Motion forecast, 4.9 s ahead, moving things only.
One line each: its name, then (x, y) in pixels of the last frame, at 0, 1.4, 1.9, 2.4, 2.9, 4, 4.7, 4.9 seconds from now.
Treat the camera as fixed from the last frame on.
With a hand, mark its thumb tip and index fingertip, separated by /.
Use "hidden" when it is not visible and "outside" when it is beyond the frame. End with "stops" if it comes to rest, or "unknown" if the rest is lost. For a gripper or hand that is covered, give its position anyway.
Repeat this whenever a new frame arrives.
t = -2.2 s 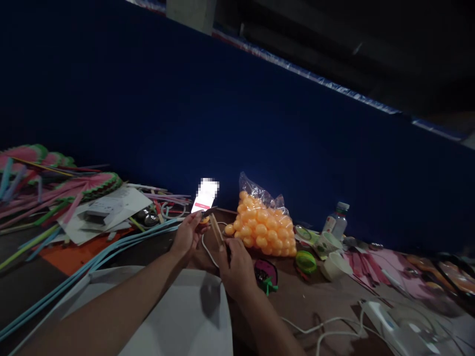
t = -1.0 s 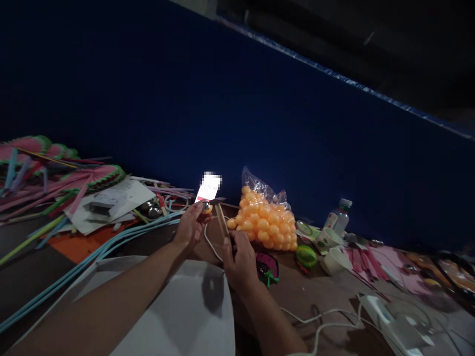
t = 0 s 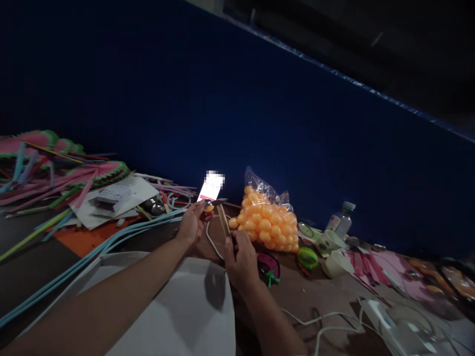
wooden-handled hammer: (230, 245) (230, 246) (228, 245) (231, 245) (231, 260) (231, 265) stops
small orange and black ball toy: (209, 207) (209, 208) (207, 209) (207, 207) (208, 211) (211, 213) stops
left hand: (207, 201)/(207, 203) (206, 201)/(207, 206) (206, 201)/(206, 206) (205, 202)/(206, 206) (206, 206)/(207, 209) (209, 207)/(210, 211) stops
right hand: (229, 241)/(226, 235) (229, 240)/(227, 235) (229, 240)/(226, 236) (231, 237)/(228, 236) (229, 242)/(226, 247) (257, 241)/(254, 242) (272, 264)/(272, 269) (272, 263)/(271, 266)

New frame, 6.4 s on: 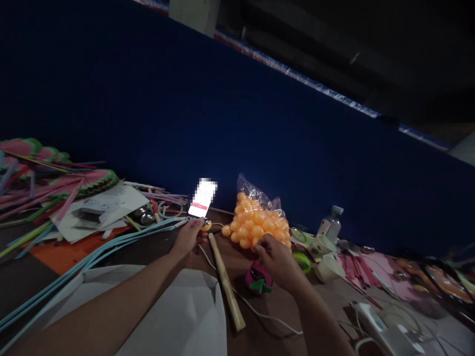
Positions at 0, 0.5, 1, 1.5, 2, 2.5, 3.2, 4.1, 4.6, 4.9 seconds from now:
right hand: (258, 247)/(257, 251) (219, 218)/(221, 220) (214, 225)/(217, 224) (213, 226)/(215, 224) stops

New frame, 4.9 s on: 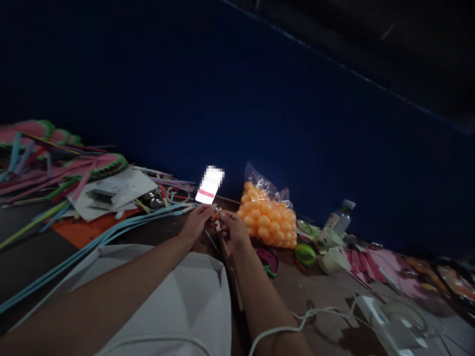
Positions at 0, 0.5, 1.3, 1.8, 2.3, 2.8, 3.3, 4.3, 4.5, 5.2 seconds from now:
wooden-handled hammer: (229, 263) (229, 263) (229, 263) (229, 263) (229, 263) (229, 263) (229, 263) (230, 257) (232, 256) (234, 245)
left hand: (216, 206)/(215, 210) (216, 207)/(215, 210) (217, 208)/(215, 210) (218, 208)/(215, 210) (217, 208)/(215, 210) (218, 208)/(215, 210) (217, 207)/(215, 209) (207, 204)/(208, 205) stops
right hand: (220, 214)/(221, 214) (220, 214)/(221, 216) (220, 214)/(221, 216) (221, 214)/(221, 217) (219, 212)/(222, 212) (219, 213)/(221, 211) (219, 213)/(221, 213) (221, 248)/(225, 243) (223, 246)/(226, 244) (230, 244)/(233, 229)

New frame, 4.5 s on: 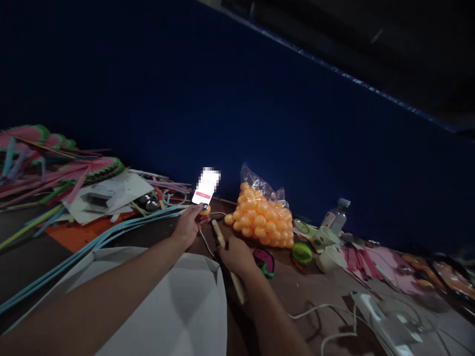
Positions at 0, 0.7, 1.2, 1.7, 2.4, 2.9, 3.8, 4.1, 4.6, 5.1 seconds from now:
wooden-handled hammer: (229, 257) (229, 245) (228, 251) stops
right hand: (220, 247)/(223, 246) (226, 245)/(228, 230) (228, 252)/(228, 232) (229, 250)/(228, 232) (227, 252)/(227, 233) stops

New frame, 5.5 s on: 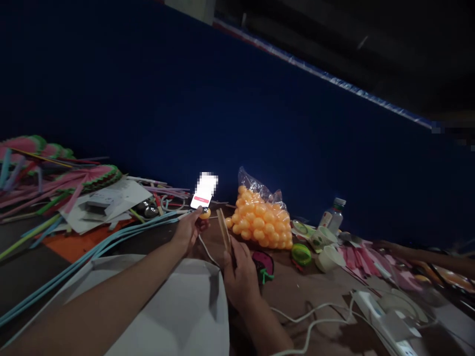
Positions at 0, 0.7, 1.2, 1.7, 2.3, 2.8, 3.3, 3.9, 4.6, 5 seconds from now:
wooden-handled hammer: (229, 254) (226, 257) (225, 256) (225, 257) (229, 255) (230, 265) (229, 260) (224, 258) (227, 264) (225, 268)
right hand: (228, 255)/(228, 236) (226, 257)/(226, 237) (225, 257)/(225, 238) (226, 256)/(225, 238) (228, 255)/(228, 238) (228, 253)/(226, 242) (228, 254)/(229, 239) (226, 258)/(225, 239) (227, 256)/(225, 245) (226, 262)/(224, 251)

